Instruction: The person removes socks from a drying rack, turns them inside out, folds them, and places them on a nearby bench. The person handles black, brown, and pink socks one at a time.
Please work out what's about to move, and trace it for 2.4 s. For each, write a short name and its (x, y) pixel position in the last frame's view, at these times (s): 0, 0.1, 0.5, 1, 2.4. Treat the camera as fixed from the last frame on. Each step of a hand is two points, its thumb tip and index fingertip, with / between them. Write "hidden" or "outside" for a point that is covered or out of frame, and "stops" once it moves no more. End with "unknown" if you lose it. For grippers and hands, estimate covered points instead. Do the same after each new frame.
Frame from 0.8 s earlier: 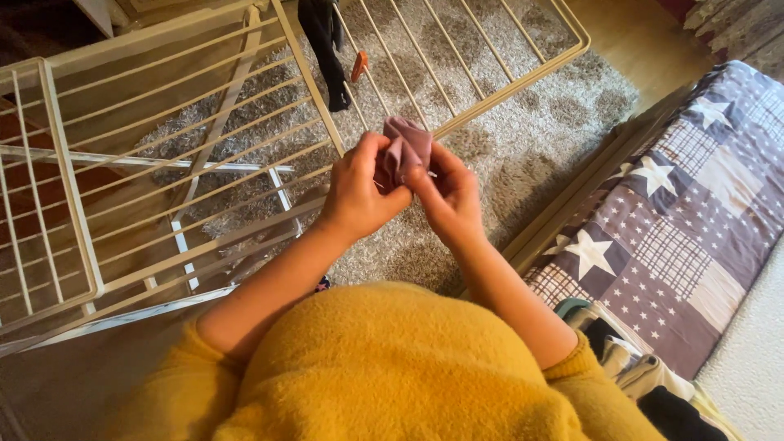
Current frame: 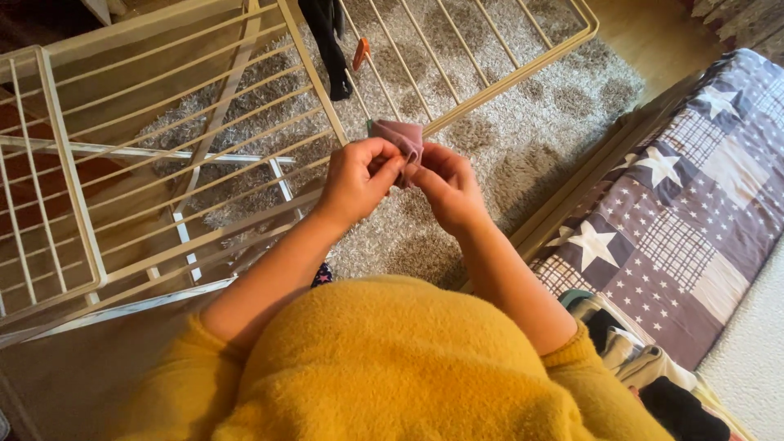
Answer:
pink sock: (401, 143) (401, 142) (402, 147) (401, 166) (475, 38)
left hand: (402, 160)/(404, 160) (402, 162)/(402, 164) (401, 164)/(400, 160) (381, 142)/(387, 151) (368, 129)/(360, 120)
right hand: (398, 169)/(398, 154) (389, 172)/(398, 154) (402, 169)/(411, 154) (417, 168)/(406, 157) (488, 49)/(488, 58)

